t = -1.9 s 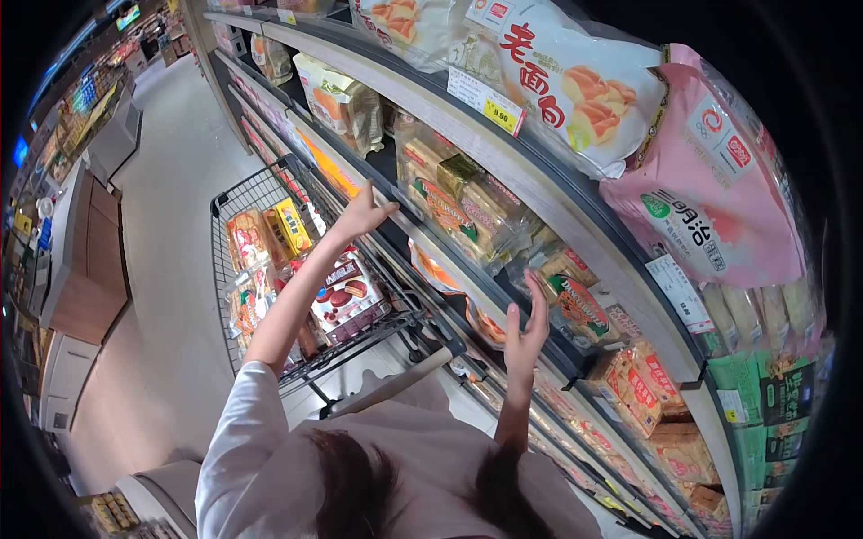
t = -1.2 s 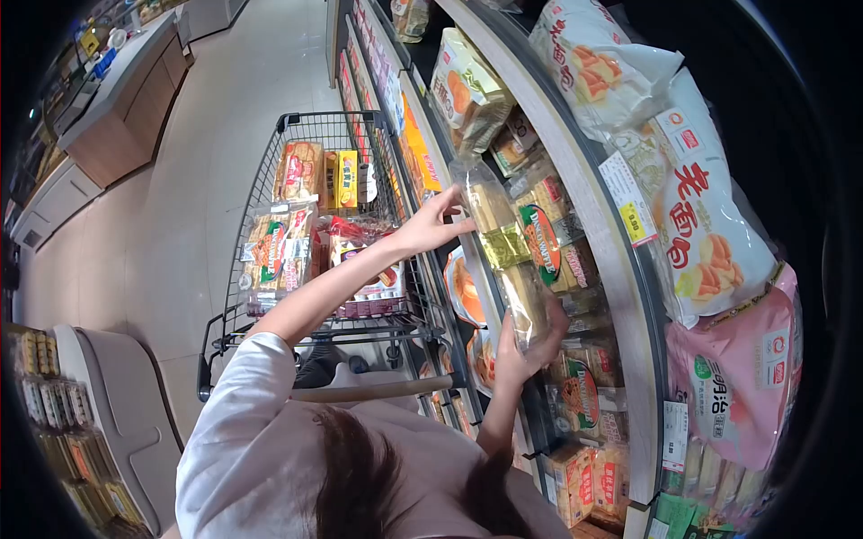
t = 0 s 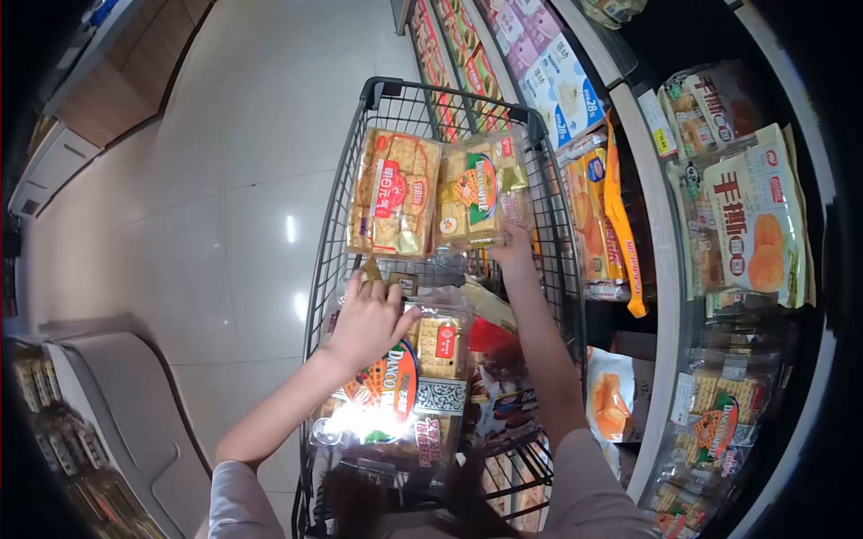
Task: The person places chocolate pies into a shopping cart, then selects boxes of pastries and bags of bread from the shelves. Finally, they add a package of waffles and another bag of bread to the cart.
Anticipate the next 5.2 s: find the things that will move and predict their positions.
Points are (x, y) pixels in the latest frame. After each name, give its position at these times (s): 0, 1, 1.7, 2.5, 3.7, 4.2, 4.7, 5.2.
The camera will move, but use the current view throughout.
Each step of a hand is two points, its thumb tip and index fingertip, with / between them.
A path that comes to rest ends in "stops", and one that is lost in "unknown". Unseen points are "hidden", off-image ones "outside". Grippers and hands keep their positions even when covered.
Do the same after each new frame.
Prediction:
clear waffle package with gold band: (483, 189) (485, 208) (485, 208) hidden hidden hidden hidden hidden
clear waffle package with silver band: (398, 377) (416, 384) (415, 365) (512, 218) (530, 215) stops
black wire shopping cart: (445, 290) (445, 290) (445, 290) (445, 290) (445, 290) (445, 290) (432, 279) (436, 248)
left hand: (415, 311)/(389, 297) (460, 308)/(438, 314) (448, 285)/(418, 280) (472, 267)/(488, 239) (442, 318)/(428, 309) (352, 488)/(334, 462) outside/(361, 535) (425, 537)/(422, 509)
right hand: (506, 220)/(500, 217) (460, 252)/(444, 254) (465, 253)/(451, 257) (488, 264)/(459, 256) (458, 257)/(452, 261) (563, 348)/(566, 309) (638, 480)/(650, 455) (658, 454)/(657, 449)

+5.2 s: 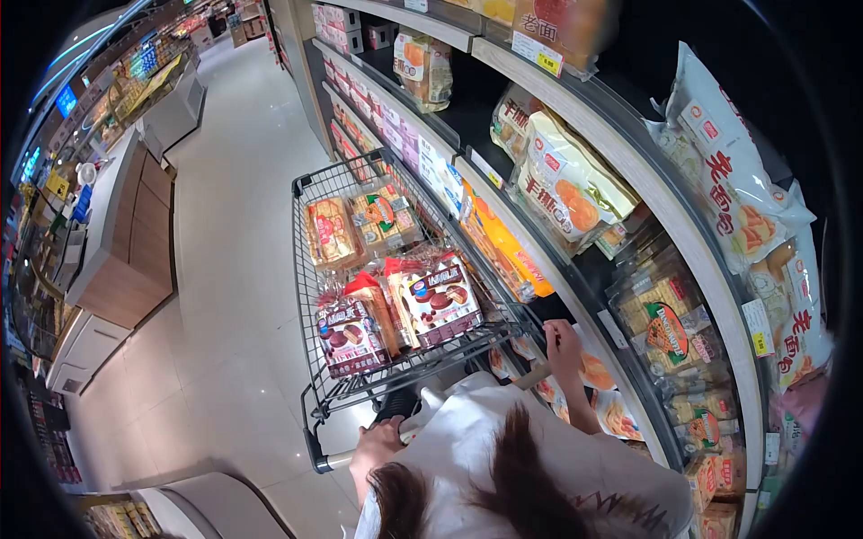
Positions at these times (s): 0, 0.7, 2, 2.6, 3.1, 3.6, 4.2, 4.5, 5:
cream and gold bag of hand-torn bread: (569, 183) (569, 183) (501, 212) (363, 205) (361, 193) (336, 194) stops
black wire shopping cart: (384, 276) (370, 254) (367, 258) (367, 258) (367, 258) (348, 229) (331, 210) (320, 194) (306, 175)
left hand: (404, 440)/(397, 417) (416, 332)/(416, 316) (464, 170)/(483, 171) (331, 211)/(348, 208) (343, 211)/(351, 220) (306, 242)/(301, 237) (287, 235)/(282, 224) (280, 219)/(270, 208) (258, 200)/(260, 213)
right hand: (551, 328)/(551, 327) (491, 302)/(493, 284) (502, 244)/(521, 217) (374, 180)/(381, 176) (362, 226)/(367, 227) (415, 226)/(425, 210) (403, 218)/(416, 210) (390, 194)/(396, 186) (361, 153)/(368, 156)

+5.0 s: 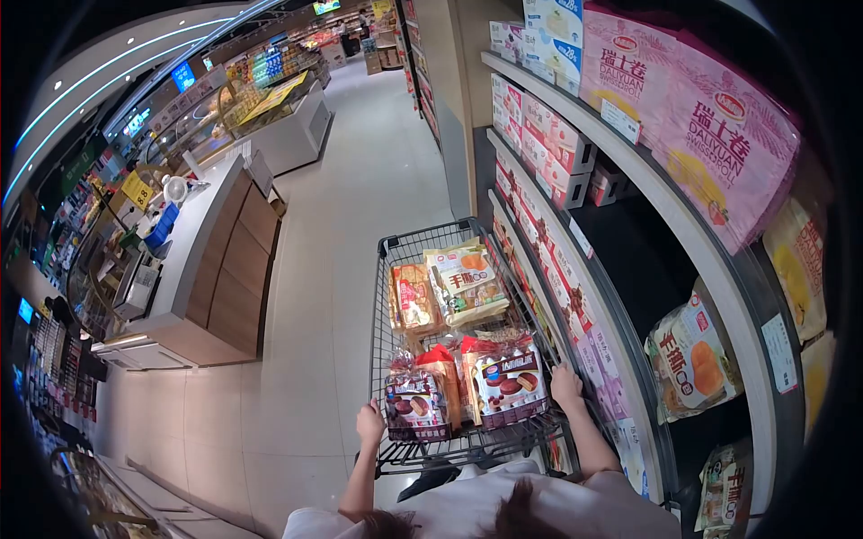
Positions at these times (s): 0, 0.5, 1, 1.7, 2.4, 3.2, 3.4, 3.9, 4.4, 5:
black wire shopping cart: (452, 344) (430, 299) (407, 244) (390, 197) (369, 154) (363, 127) (361, 123) (359, 116) (361, 105) (362, 99)
left hand: (374, 398)/(374, 413) (357, 346)/(356, 360) (338, 272)/(336, 286) (332, 210)/(330, 221) (319, 165)/(317, 175) (322, 131)/(319, 137) (321, 126)/(318, 132) (321, 118)/(318, 124) (326, 108)/(323, 113) (328, 99)/(326, 104)
right hand: (555, 368)/(562, 371) (521, 310)/(530, 321) (480, 249)/(488, 259) (450, 194)/(457, 199) (413, 140)/(419, 143) (397, 108)/(402, 113) (394, 104)/(398, 108) (389, 95)/(393, 99) (390, 88)/(393, 91) (389, 83)/(393, 86)

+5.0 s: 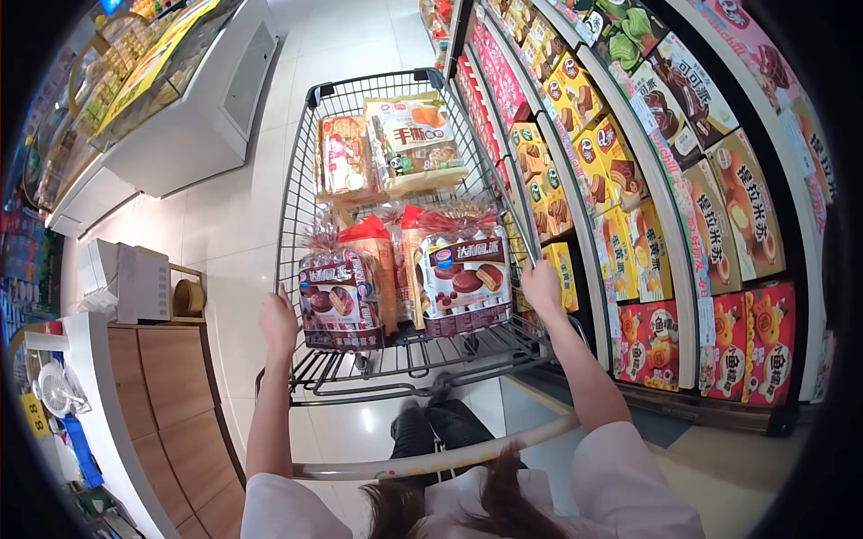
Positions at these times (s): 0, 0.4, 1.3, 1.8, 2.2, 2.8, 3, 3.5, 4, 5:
black wire shopping cart: (395, 222) (392, 152) (370, 55) (366, 31) (361, 20) (333, 17) (324, 17) (316, 16) (299, 21) (308, 35)
left hand: (283, 286)/(281, 308) (290, 212)/(288, 234) (287, 93)/(280, 110) (288, 57)/(281, 68) (283, 37)/(275, 45) (260, 27)/(250, 34) (253, 28)/(244, 34) (252, 18)/(243, 24) (236, 23)/(226, 31) (246, 23)/(236, 28)
right hand: (527, 261)/(533, 274) (516, 192)/(525, 206) (477, 83)/(485, 96) (456, 59)/(463, 74) (442, 50)/(450, 67) (406, 54)/(407, 70) (390, 51)/(388, 67) (352, 63)/(352, 74) (298, 77)/(297, 88) (252, 111)/(237, 125)

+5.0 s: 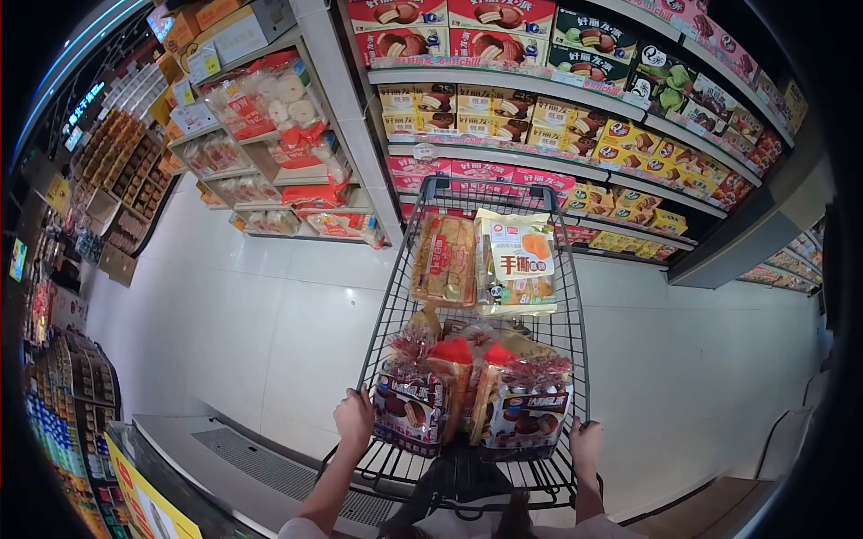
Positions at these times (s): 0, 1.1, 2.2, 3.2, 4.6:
black wire shopping cart: (479, 334) (609, 295) (707, 290) (732, 278) (757, 246)
left hand: (364, 389)/(356, 401) (500, 273)/(481, 279) (663, 219)/(646, 223) (710, 207)/(696, 206) (734, 194)/(726, 193)
right hand: (577, 420)/(580, 434) (630, 426)/(624, 441) (693, 406)/(684, 424) (719, 376)/(715, 390) (763, 313)/(759, 320)

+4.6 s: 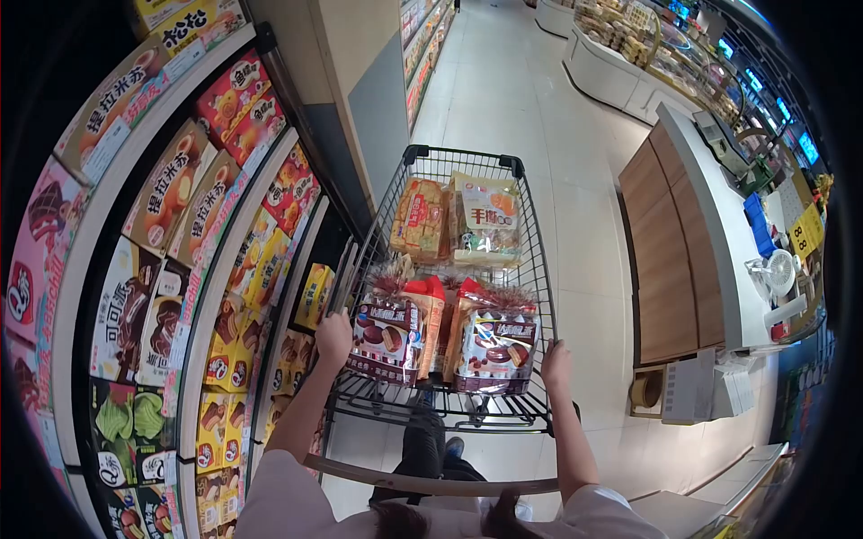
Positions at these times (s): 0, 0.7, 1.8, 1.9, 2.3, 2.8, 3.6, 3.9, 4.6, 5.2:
black wire shopping cart: (452, 283) (469, 172) (515, 87) (512, 85) (521, 75) (521, 62) (522, 50) (522, 51) (518, 44) (512, 41)
left hand: (345, 311)/(339, 327) (379, 186)/(370, 202) (454, 88)/(446, 98) (453, 87)/(446, 96) (470, 74)/(464, 80) (476, 60)/(471, 65) (483, 45)/(480, 50) (487, 45)/(483, 49) (488, 38)/(484, 41) (484, 32)/(480, 35)
right hand: (552, 340)/(553, 349) (559, 228)/(565, 239) (579, 126)/(583, 134) (574, 122)/(578, 130) (575, 109)/(578, 116) (570, 88)/(573, 94) (564, 69)/(567, 73) (564, 70)/(567, 75) (557, 63)/(560, 67) unknown

